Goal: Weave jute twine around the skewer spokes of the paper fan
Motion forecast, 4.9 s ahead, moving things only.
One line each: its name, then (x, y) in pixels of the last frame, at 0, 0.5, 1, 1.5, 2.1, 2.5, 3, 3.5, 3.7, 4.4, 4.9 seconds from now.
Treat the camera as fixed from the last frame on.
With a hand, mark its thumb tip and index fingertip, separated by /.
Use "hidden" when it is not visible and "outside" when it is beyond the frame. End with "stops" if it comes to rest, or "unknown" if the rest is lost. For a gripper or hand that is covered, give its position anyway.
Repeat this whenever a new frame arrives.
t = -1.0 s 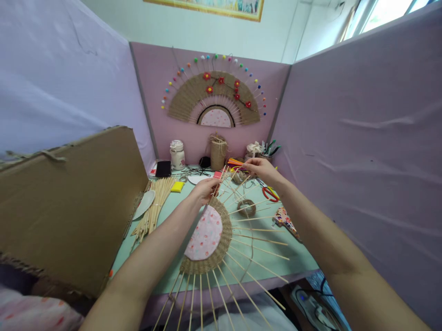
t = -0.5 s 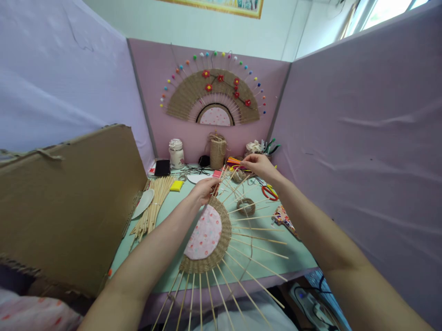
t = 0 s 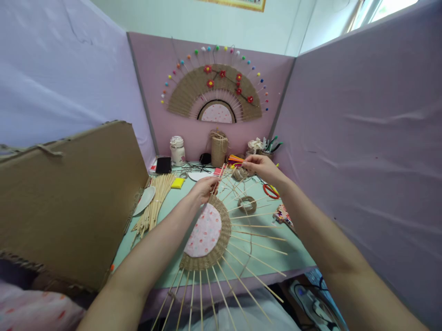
paper fan with skewer spokes: (212, 233) (212, 232) (211, 232) (210, 232) (211, 233) (209, 234) (212, 217) (216, 220) (218, 219) (221, 225) (222, 225)
floral hot glue gun: (283, 216) (283, 216) (283, 216) (283, 216) (283, 216) (283, 216) (283, 216) (289, 218) (287, 217) (271, 177) (235, 179)
jute twine strand: (240, 166) (246, 173) (252, 189) (232, 184) (223, 183) (223, 186) (258, 192) (241, 187) (239, 185) (236, 187) (228, 187)
left hand: (223, 179)/(218, 180) (221, 177)/(217, 180) (218, 175)/(215, 178) (220, 175)/(216, 178) (221, 183)/(219, 181) (212, 202)/(211, 202) (218, 190)/(215, 192) (216, 192)/(212, 195) (214, 192)/(209, 196) (218, 189)/(216, 182) (222, 187)/(221, 182)
right hand: (242, 163)/(243, 166) (249, 172)/(249, 173) (254, 189)/(255, 191) (234, 186)/(231, 183) (223, 181)/(223, 179) (223, 185)/(224, 182) (262, 194)/(262, 190) (290, 227)/(295, 216) (288, 223)/(290, 217) (265, 180)/(270, 185) (231, 181)/(235, 187)

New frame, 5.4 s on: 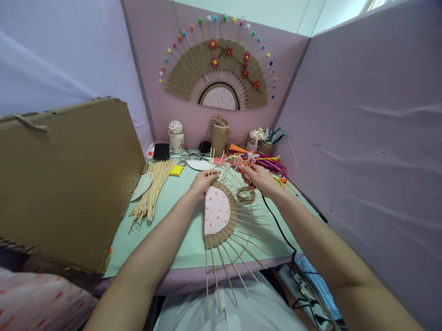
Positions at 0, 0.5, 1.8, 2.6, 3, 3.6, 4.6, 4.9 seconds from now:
floral hot glue gun: (244, 162) (239, 166) (238, 166) (281, 180) (285, 196) (288, 199) stops
right hand: (237, 164)/(241, 173) (232, 170)/(235, 176) (231, 169)/(235, 178) (279, 185)/(281, 186) (283, 188)/(286, 184) (223, 164)/(221, 163) stops

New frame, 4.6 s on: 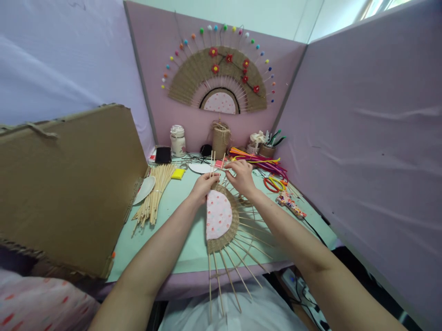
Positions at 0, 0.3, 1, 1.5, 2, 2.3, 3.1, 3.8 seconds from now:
left hand: (223, 176)/(220, 175) (223, 171)/(219, 175) (223, 167)/(221, 169) stops

